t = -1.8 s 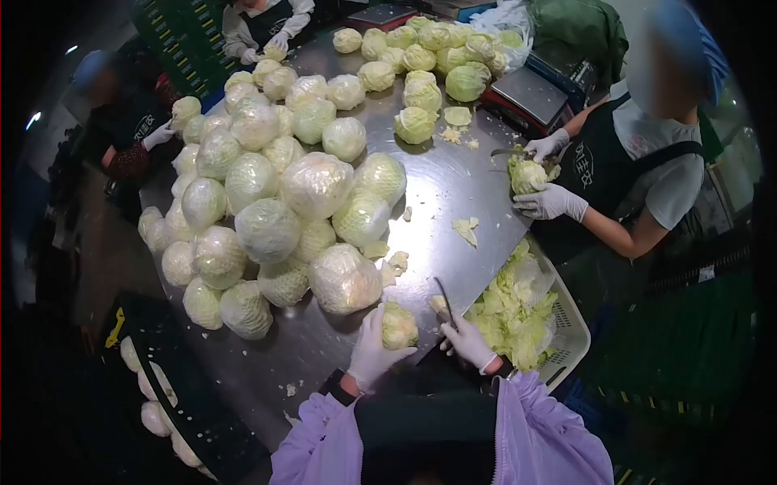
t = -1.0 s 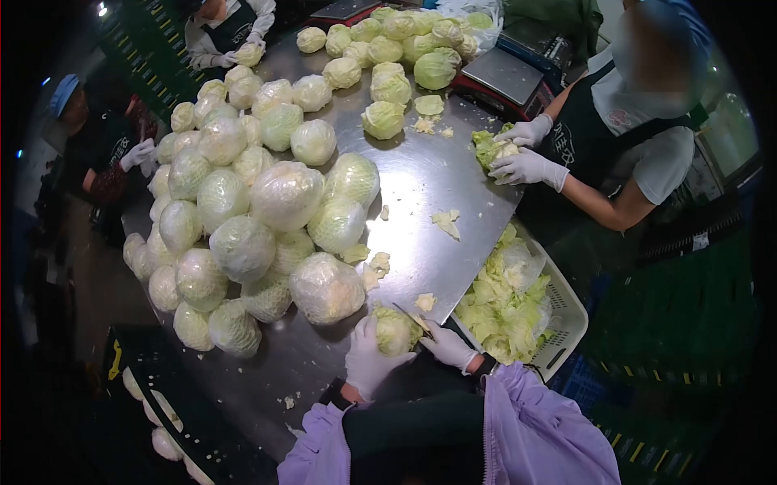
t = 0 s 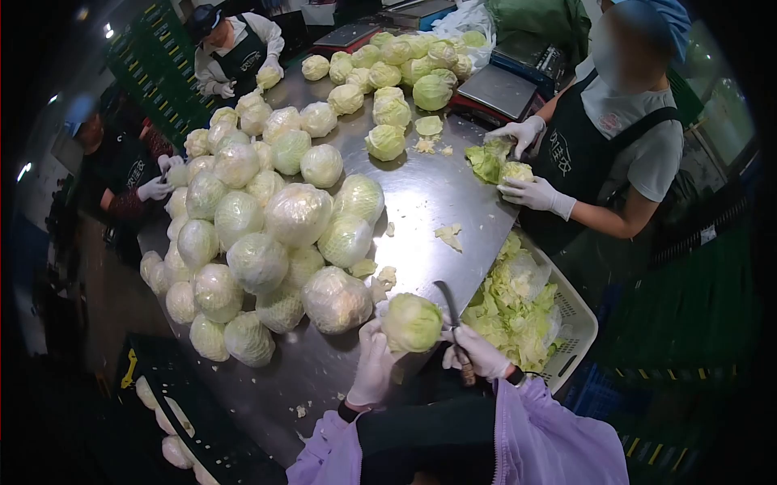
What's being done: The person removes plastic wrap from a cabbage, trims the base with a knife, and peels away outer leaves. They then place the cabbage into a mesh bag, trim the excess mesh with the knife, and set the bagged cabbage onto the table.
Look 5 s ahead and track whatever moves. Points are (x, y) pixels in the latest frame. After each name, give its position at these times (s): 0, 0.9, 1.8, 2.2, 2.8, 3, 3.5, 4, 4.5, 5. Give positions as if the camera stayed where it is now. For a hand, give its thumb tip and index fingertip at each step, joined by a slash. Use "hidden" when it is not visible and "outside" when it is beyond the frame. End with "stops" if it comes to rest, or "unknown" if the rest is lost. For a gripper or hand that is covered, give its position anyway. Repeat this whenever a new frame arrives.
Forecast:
curved knife: (455, 325) (377, 312) (404, 317) (458, 278) (476, 276) (482, 275) (470, 273) (458, 272) (481, 323) (499, 338)
small green cabbage: (412, 323) (374, 328) (388, 337) (376, 351) (458, 308) (460, 259) (414, 153) stops
large pale cabbage: (336, 299) (336, 299) (336, 299) (336, 299) (336, 299) (336, 299) (334, 300) (348, 301) (375, 315) (379, 326)
clear plastic wrap: (336, 299) (336, 299) (336, 299) (336, 299) (336, 299) (336, 299) (334, 299) (382, 299) (413, 336) (432, 346)
left hand: (378, 336)/(388, 318) (359, 331)/(368, 318) (381, 342)/(369, 319) (321, 336)/(372, 317) (397, 320)/(409, 312) (468, 376)/(478, 363) (316, 310)/(300, 295) (345, 310)/(322, 282) (401, 333)/(395, 310) (381, 324)/(371, 315)
right hand: (451, 332)/(440, 320) (391, 327)/(393, 302) (408, 329)/(411, 310) (454, 292)/(461, 299) (483, 291)/(449, 299) (487, 249)/(459, 257) (347, 300)/(336, 269) (442, 277)/(446, 280) (467, 342)/(466, 346) (494, 358)/(497, 360)

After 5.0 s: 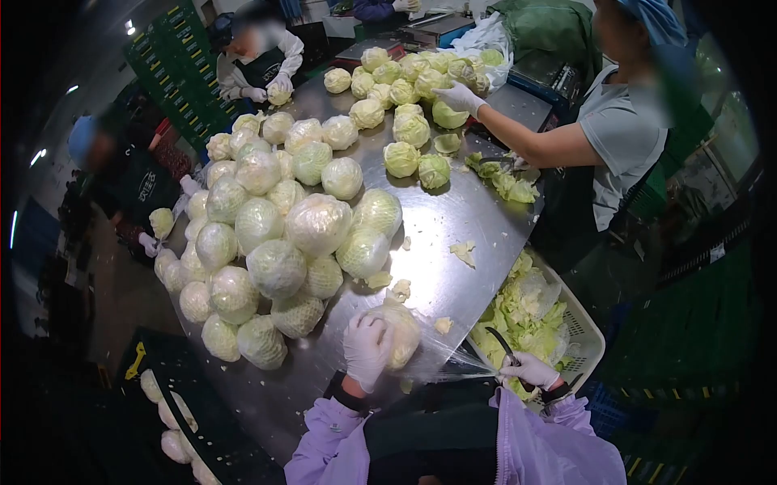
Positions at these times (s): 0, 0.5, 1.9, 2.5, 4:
curved knife: (507, 352) (523, 337) (438, 343) (440, 311) (439, 301)
large pale cabbage: (391, 336) (395, 350) (414, 354) (414, 357) (397, 340)
left hand: (395, 333)/(385, 323) (335, 328)/(332, 317) (422, 361)/(391, 327) (423, 361)/(394, 326) (434, 340)/(418, 308)
right hand: (502, 371)/(504, 373) (506, 356)/(506, 349) (448, 364)/(449, 359) (443, 337)/(446, 322) (438, 321)/(448, 307)

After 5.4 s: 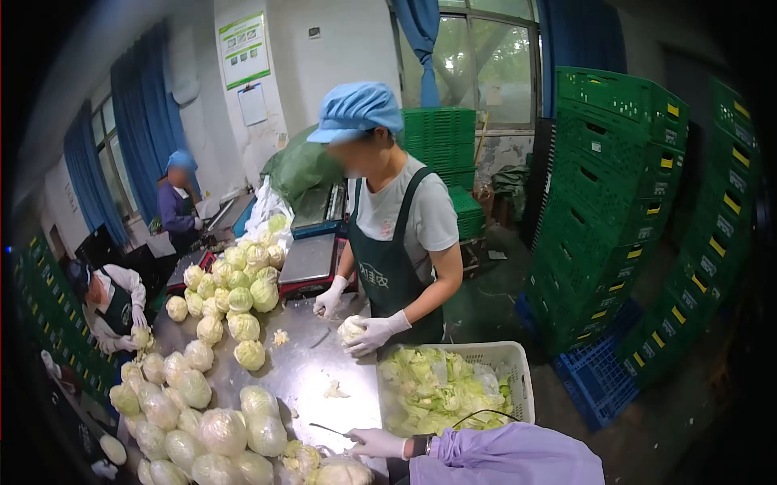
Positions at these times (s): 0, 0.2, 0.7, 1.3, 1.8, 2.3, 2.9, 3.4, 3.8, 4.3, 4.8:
curved knife: (338, 433) (340, 431) (347, 425) (329, 452) (338, 433) (328, 441) (315, 451) (326, 472) (327, 435) (311, 462) (318, 465)
large pale cabbage: (342, 473) (341, 482) (339, 474) (337, 473) (336, 466) (331, 472) (336, 468) (333, 473) (340, 477) outside outside
left hand: outside/(314, 482) (338, 483)/(317, 482) (349, 482)/(316, 481) (340, 466)/(314, 471) (339, 469)/(314, 471) (350, 479)/(309, 477) (353, 475)/(314, 466) (363, 479)/(321, 473) outside/(319, 475) outside outside
right hand: (345, 459)/(344, 442) (342, 474)/(332, 452) (353, 433)/(350, 436) (346, 456)/(337, 441) (345, 441)/(340, 430) (346, 443)/(340, 426) (326, 450)/(325, 442) (344, 475)/(326, 455) (337, 444)/(340, 439) (327, 474)/(322, 462) (331, 481)/(330, 468)

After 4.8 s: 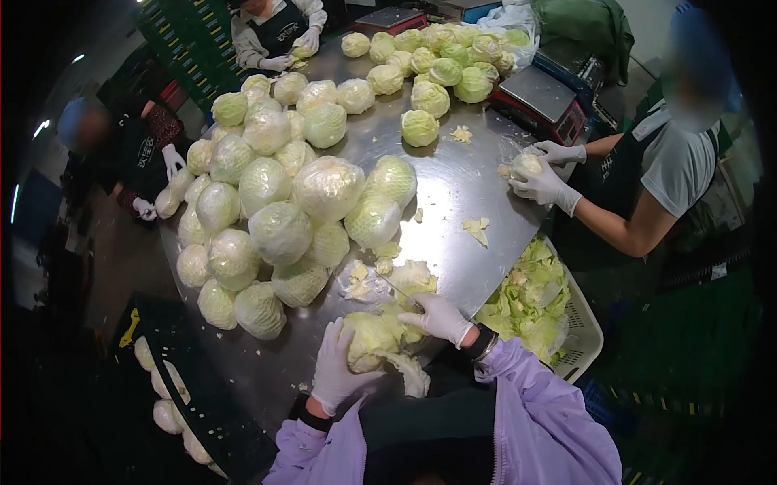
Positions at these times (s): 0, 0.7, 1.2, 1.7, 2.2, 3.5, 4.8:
curved knife: (403, 296) (491, 266) (407, 298) (410, 306) (404, 288) (419, 315) (402, 295)
large pale cabbage: (371, 341) (358, 333) (394, 326) (394, 307) (397, 308) (418, 314) (360, 337)
left hand: (380, 373)/(355, 329) (328, 328)/(344, 316) (403, 358)/(365, 316) (402, 322)/(376, 295) (409, 313)/(376, 293) (434, 340)/(396, 293) (368, 359)/(339, 322)
right hand: (401, 324)/(409, 307) (486, 294)/(494, 281) (406, 335)/(419, 299) (427, 320)/(428, 294) (418, 305)/(426, 280) (444, 328)/(452, 293) (402, 314)/(403, 293)

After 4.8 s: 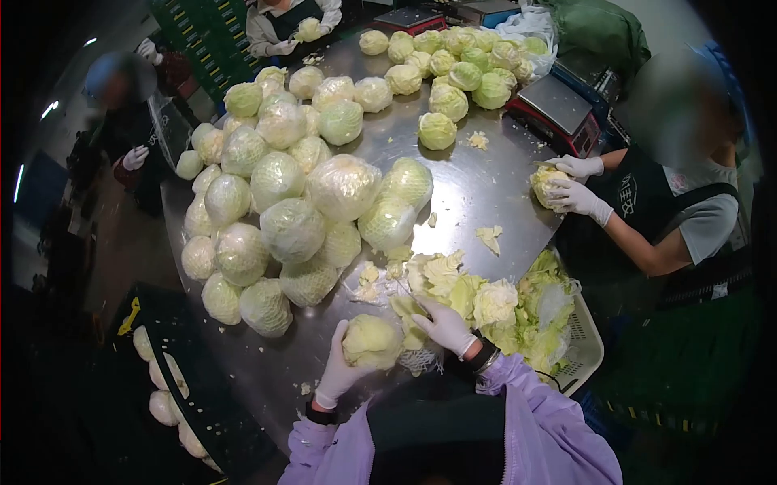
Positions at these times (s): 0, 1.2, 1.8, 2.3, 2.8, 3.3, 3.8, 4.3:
curved knife: (413, 299) (490, 279) (438, 215) (446, 287) (457, 296) (469, 305) (400, 246) (422, 263)
large pale cabbage: (371, 342) (485, 224) (470, 155) stops
light green cabbage: (387, 223) (387, 223) (387, 221) (401, 286) (407, 310) (397, 296) (387, 321) (392, 324)
green cabbage in foam net: (407, 183) (407, 183) (404, 181) (419, 241) (429, 272) (422, 269) (416, 284) (447, 310)
clear plastic wrap: (397, 204) (397, 204) (397, 201) (412, 264) (421, 291) (428, 298) (409, 301) (413, 315)
left hand: (376, 363)/(348, 324) (418, 303)/(395, 274) (390, 240)/(361, 226) (404, 295)/(374, 274) (428, 322)/(391, 292) (421, 312)/(388, 280) (410, 333)/(400, 307) (389, 329)/(380, 315)
right hand: (412, 319)/(414, 298) (511, 246)/(490, 241) (424, 208)/(422, 214) (428, 285)/(425, 289) (440, 314)/(442, 309) (459, 333)/(463, 311) (416, 263)/(423, 254) (429, 290)/(436, 279)

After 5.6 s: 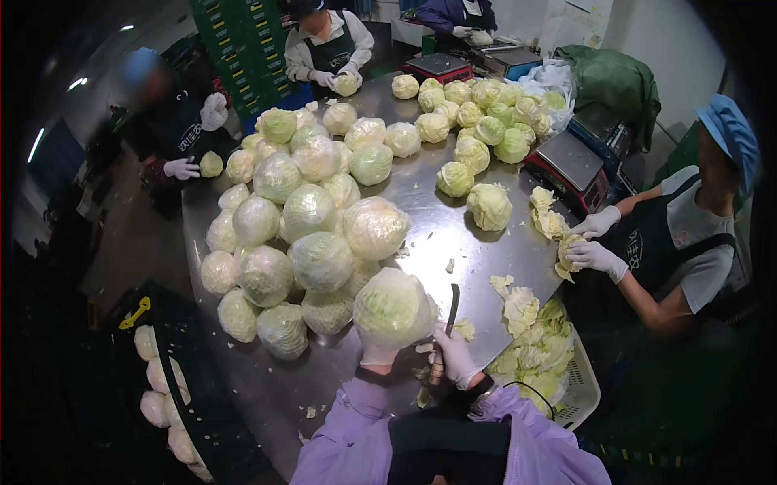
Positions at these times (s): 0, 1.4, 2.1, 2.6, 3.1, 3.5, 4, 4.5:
curved knife: (447, 331) hidden (479, 332) (454, 335) (485, 323) (501, 316) (523, 347) (468, 365)
light green cabbage: (393, 308) (493, 349) (427, 352) (444, 346) (460, 340) (428, 334) (419, 360) (447, 356)
white foam net sleeve: (393, 310) (497, 350) (442, 352) (436, 361) (535, 390) hidden hidden hidden
left hand: (405, 325)/(393, 299) (457, 309)/(451, 288) (428, 367)/(415, 334) (418, 351)/(419, 339) (468, 364)/(460, 322) (412, 329)/(419, 320) (418, 377)/(398, 338) (456, 379)/(431, 335)
right hand: (435, 325)/(429, 323) (516, 343)/(493, 344) (462, 348)/(461, 348) (448, 344)/(444, 353) (568, 371)/(568, 365) (508, 334)/(517, 312) (512, 367)/(514, 352) (473, 383)/(476, 380)

